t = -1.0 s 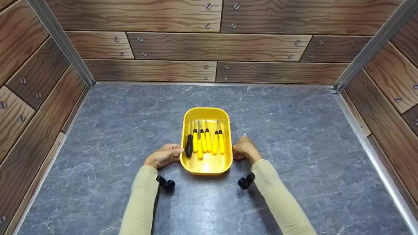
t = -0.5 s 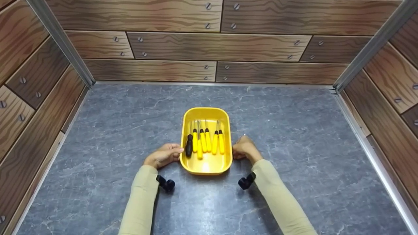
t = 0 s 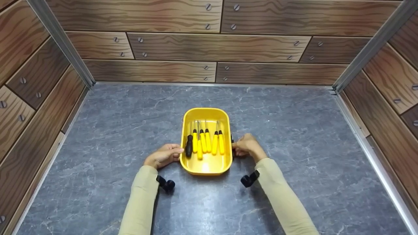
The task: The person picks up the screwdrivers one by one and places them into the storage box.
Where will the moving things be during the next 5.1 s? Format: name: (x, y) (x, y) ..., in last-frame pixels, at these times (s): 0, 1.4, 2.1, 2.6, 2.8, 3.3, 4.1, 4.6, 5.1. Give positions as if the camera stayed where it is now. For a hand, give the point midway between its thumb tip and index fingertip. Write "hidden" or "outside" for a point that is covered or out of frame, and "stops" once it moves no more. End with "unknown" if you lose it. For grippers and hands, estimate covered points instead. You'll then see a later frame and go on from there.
small black-handled screwdriver: (233, 142) (237, 137) (232, 135) (228, 134) (227, 134) (224, 135) (218, 134) (216, 133) (214, 131)
right hand: (238, 149) (242, 141) (237, 140) (232, 139) (232, 139) (229, 140) (223, 139) (221, 137) (220, 135)

